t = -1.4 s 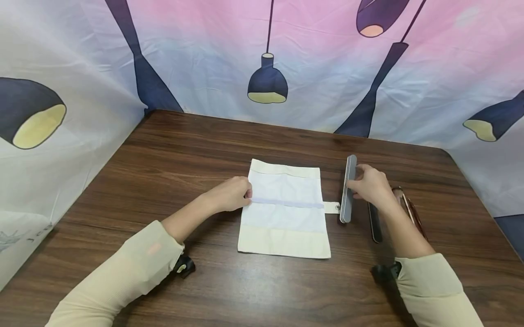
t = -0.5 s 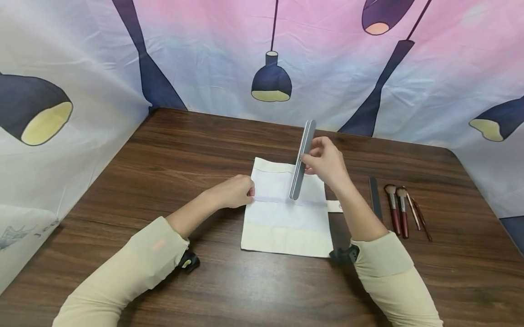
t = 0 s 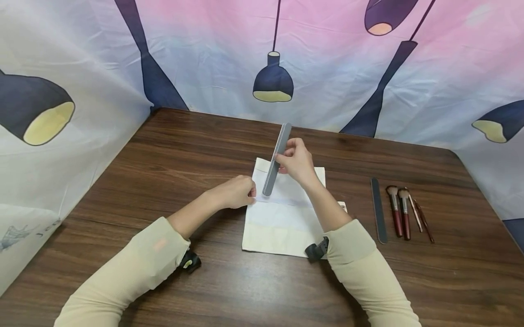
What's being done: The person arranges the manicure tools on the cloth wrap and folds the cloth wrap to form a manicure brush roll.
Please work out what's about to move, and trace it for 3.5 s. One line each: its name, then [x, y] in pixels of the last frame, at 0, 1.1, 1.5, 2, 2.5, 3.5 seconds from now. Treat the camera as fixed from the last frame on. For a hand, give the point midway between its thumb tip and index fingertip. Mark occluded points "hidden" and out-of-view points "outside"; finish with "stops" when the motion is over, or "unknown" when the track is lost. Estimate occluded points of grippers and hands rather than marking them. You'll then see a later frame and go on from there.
gray nail buffer: [277, 160] [267, 178] [265, 185] [263, 197] stops
left hand: [246, 201] [248, 198] [248, 198] [248, 198] [248, 198] [268, 206]
right hand: [274, 149] [264, 168] [261, 172] [262, 185] [263, 190] [372, 195]

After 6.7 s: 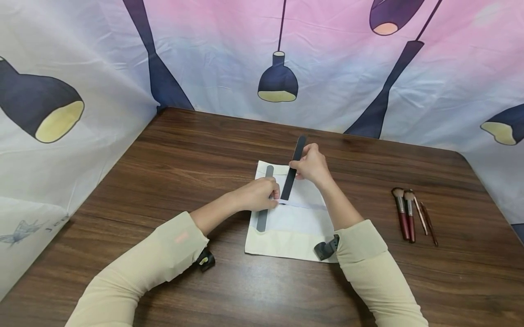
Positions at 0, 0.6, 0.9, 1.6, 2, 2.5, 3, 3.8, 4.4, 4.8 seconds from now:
black nail file: [293, 169] [289, 179] [288, 179] [284, 200] stops
red-handled fluffy brush: [402, 213] [402, 213] [402, 213] [402, 213] [402, 213] [402, 213] [402, 213] [394, 210] [372, 190] [350, 176]
left hand: [269, 203] [270, 202] [270, 203] [270, 203] [271, 204] [284, 208] stops
right hand: [290, 157] [284, 166] [286, 170] [283, 195] [283, 197] [350, 180] unknown

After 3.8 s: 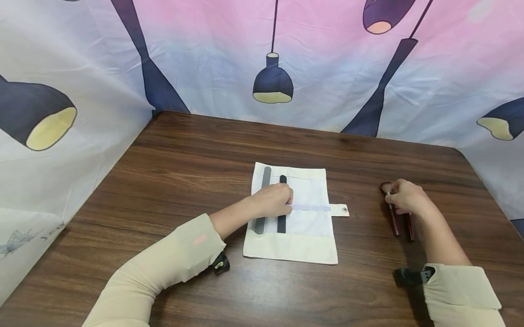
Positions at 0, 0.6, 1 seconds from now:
red-handled fluffy brush: [391, 209] [368, 190] [345, 176]
right hand: [384, 193] [366, 174] [347, 164]

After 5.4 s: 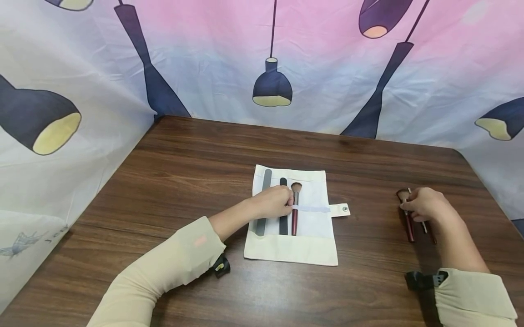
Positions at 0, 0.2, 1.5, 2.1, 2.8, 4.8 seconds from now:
red-handled fluffy brush: hidden [406, 214] [320, 175] [311, 184] [307, 197] [305, 210]
left hand: [283, 209] [284, 209] [294, 210] stops

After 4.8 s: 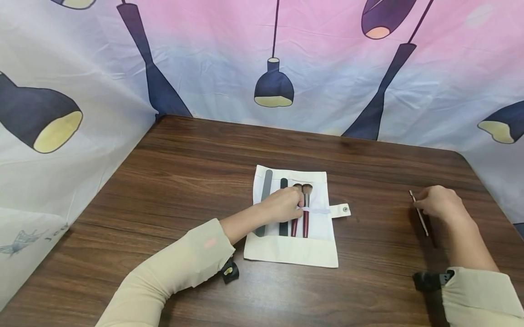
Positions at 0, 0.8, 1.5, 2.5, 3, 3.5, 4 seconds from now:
thin metal cuticle pusher: [419, 213] [404, 202] [344, 173] [320, 184] [317, 191] [317, 200] [316, 206]

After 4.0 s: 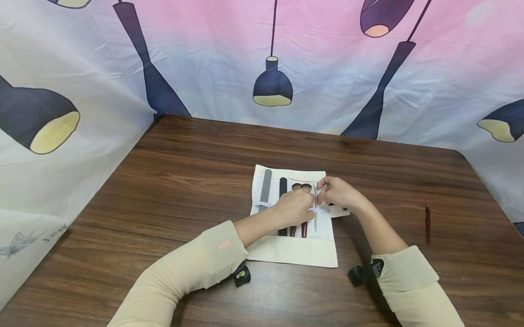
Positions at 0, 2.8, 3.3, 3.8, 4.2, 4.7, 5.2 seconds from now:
slim dark red cuticle tool: [427, 224] hidden [400, 194] [361, 174] [334, 177] [327, 190] [325, 198]

